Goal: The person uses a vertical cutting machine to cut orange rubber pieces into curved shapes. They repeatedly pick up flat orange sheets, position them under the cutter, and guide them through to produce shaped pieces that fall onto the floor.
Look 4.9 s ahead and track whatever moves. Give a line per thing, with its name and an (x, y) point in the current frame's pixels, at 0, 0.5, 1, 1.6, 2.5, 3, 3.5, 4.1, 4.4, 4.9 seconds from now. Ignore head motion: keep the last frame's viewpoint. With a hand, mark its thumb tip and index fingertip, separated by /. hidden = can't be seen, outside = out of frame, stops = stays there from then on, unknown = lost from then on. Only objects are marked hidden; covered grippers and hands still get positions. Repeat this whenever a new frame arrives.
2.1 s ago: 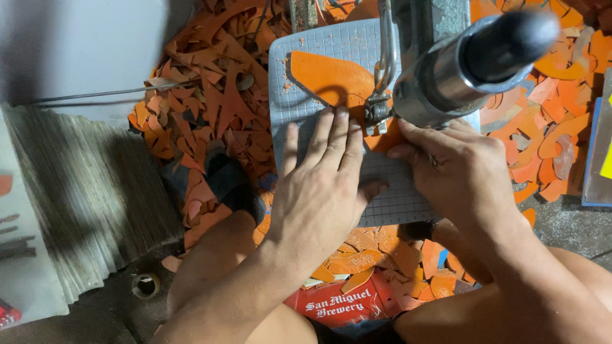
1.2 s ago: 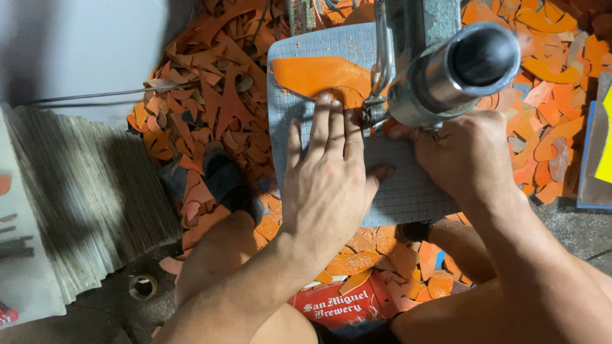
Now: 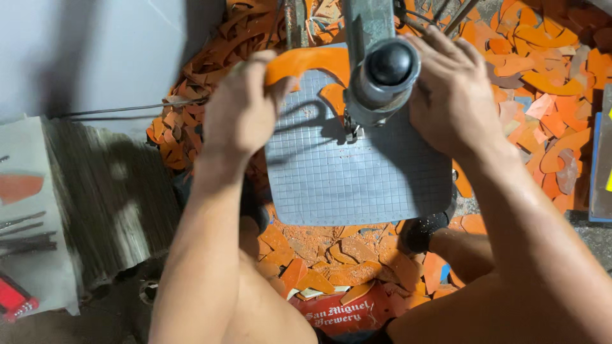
curved orange rubber sheet: (316, 59) (221, 242) hidden hidden hidden hidden hidden hidden hidden hidden
curved dull orange rubber sheet: hidden hidden hidden hidden (365, 224) (370, 239) (384, 163) (375, 161) stops
left hand: (293, 64)/(269, 49) (212, 231)/(206, 227) (341, 222)/(339, 209) (338, 251)/(341, 243) (340, 218)/(376, 219) (375, 234)/(366, 184) (360, 204)/(352, 176) (354, 195)/(346, 169) (353, 192)/(347, 165) (345, 181)/(343, 156)
right hand: (420, 85)/(405, 53) (514, 142)/(521, 133) (515, 151)/(519, 140) (503, 151)/(507, 138) (434, 270)/(403, 226) (401, 238)/(389, 207) (421, 176)/(414, 144) (425, 157)/(418, 134) (428, 156)/(419, 137) (422, 156)/(412, 139)

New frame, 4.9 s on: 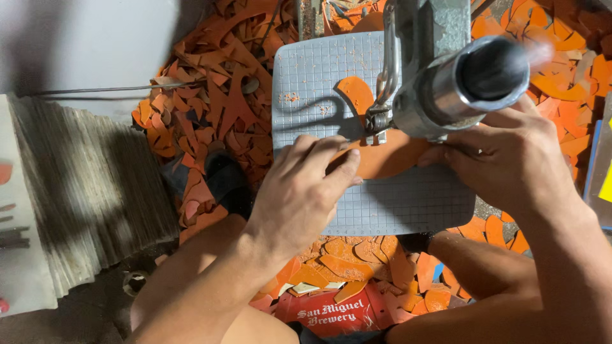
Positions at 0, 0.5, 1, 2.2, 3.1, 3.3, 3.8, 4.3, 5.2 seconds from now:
curved dull orange rubber sheet: (384, 157) (379, 154) (375, 150) (379, 145) (371, 142) (370, 141) (369, 142) (371, 139) (366, 125)
left hand: (355, 180)/(354, 152) (341, 164)/(345, 148) (327, 135)/(335, 114) (372, 157)/(334, 106) (344, 119)/(352, 60) (346, 112)/(357, 55) (349, 104)/(349, 57) (385, 177)/(344, 130) (354, 150)/(344, 110)
right hand: (440, 156)/(432, 138) (422, 169)/(433, 143) (393, 175)/(417, 160) (415, 197)/(415, 172) (359, 184)/(377, 167) (354, 183)/(372, 163) (359, 186)/(374, 155) (398, 171)/(393, 135) (384, 160)/(390, 128)

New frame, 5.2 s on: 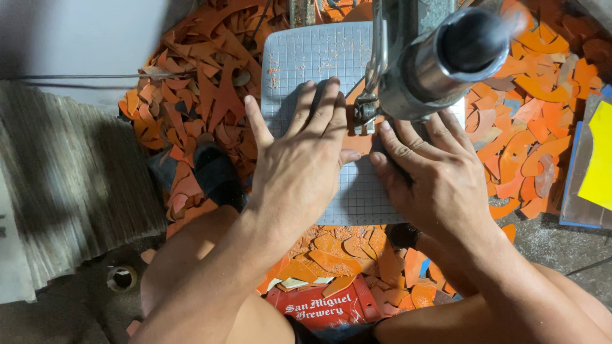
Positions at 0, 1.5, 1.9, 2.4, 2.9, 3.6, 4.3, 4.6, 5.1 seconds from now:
curved dull orange rubber sheet: (360, 119) (354, 83) (357, 56) (523, 87) hidden hidden hidden hidden hidden
curved bright orange rubber sheet: hidden hidden hidden hidden hidden (361, 275) (352, 165) (350, 156) (348, 151)
left hand: (347, 145)/(338, 105) (336, 103)/(348, 102) (331, 70)/(352, 46) (217, 127)/(215, 124) (323, 241)/(313, 231) (344, 247)/(334, 241) (327, 193)/(317, 146) (324, 176)/(318, 141) (324, 169)/(317, 139)
right hand: (376, 155)/(383, 123) (383, 135)/(385, 118) (432, 103)/(425, 82) (407, 176)/(409, 160) (373, 223)/(369, 211) (431, 201)/(427, 182) (410, 198)/(404, 177) (407, 188)/(401, 170) (400, 174)/(402, 160)

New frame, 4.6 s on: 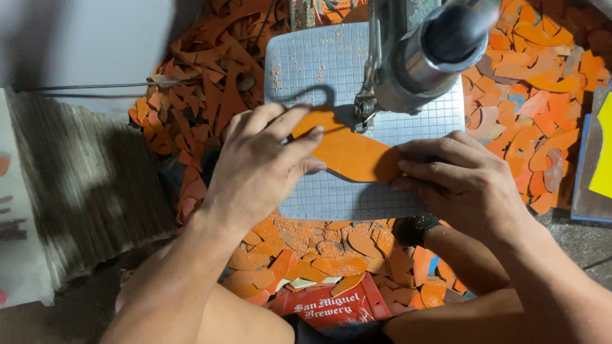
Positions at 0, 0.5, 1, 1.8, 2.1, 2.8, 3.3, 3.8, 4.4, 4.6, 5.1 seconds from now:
curved bright orange rubber sheet: (350, 153) (349, 148) (352, 144) (363, 145) (365, 143) (362, 141) (368, 141) (367, 130) (365, 110) stops
left hand: (325, 174)/(318, 139) (324, 167)/(316, 137) (325, 161)/(315, 130) (344, 172)/(327, 140) (351, 173)/(336, 144) (327, 190)/(328, 152) (345, 194)/(341, 159) (361, 193)/(357, 162) (375, 187)/(367, 154) (379, 185)/(366, 139) (341, 178)/(348, 133)
right hand: (410, 184)/(402, 166) (402, 170)/(403, 156) (402, 164)/(404, 149) (431, 125)/(433, 107) (443, 90)/(455, 97) (396, 164)/(404, 137) (387, 163)/(399, 130) (394, 149)/(394, 117) (404, 134)/(398, 122) (404, 128)/(403, 117) (360, 175)/(385, 153)

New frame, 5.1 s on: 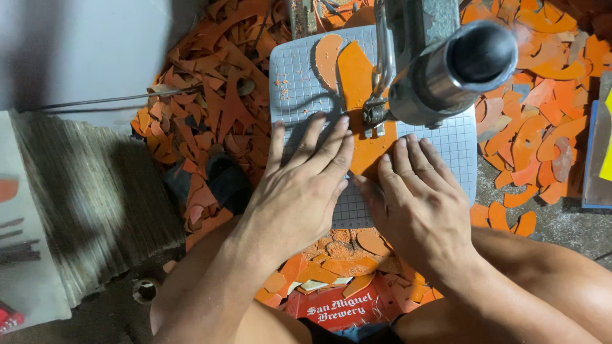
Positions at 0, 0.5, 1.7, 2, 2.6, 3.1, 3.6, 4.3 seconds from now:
curved bright orange rubber sheet: (361, 113) (358, 109) (350, 96) (348, 90) (342, 83) (336, 79) (335, 78) (319, 61)
left hand: (344, 180)/(348, 135) (348, 179)/(349, 135) (359, 168)/(350, 126) (363, 166)/(348, 125) (364, 155)/(346, 117) (357, 152)/(343, 113) (355, 147)/(341, 108) (328, 124)/(336, 98)
right hand: (362, 176)/(386, 152) (379, 175)/(390, 145) (387, 155)/(422, 150) (387, 147)/(431, 145) (391, 131)/(424, 118) (391, 118)/(403, 100) (411, 109)/(411, 100) (387, 67)/(403, 48)

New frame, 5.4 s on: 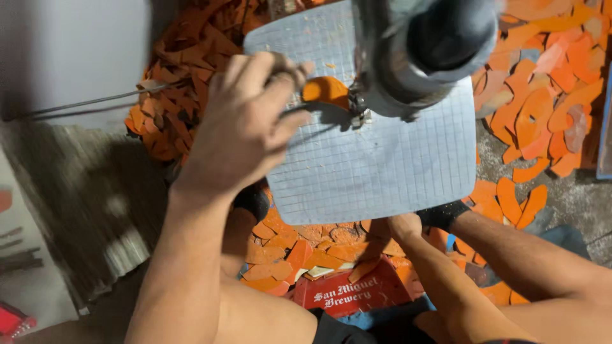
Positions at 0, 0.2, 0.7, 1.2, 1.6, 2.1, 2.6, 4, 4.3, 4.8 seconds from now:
wavy orange rubber sheet: hidden hidden (398, 271) (399, 160) (384, 140) (380, 139) (380, 140) (365, 133) (373, 132) (372, 133)
small orange rubber crescent: (326, 91) (337, 91) (225, 92) hidden hidden hidden hidden hidden hidden hidden
left hand: (308, 111)/(302, 78) (336, 112)/(335, 91) (249, 81)/(232, 63) (355, 210)/(348, 174) (343, 179)/(336, 148) (344, 176)/(337, 145) (341, 175)/(335, 147) (317, 96)/(293, 53) (335, 145)/(313, 117) (378, 161)/(321, 106)
right hand: (391, 219)/(390, 203) (379, 218)/(381, 205) (451, 251)/(438, 243) (456, 187)/(453, 154) (423, 146)/(424, 118) (426, 143)/(425, 114) (428, 142)/(428, 115) (373, 164)/(395, 137) (417, 176)/(412, 144) (424, 183)/(412, 155)

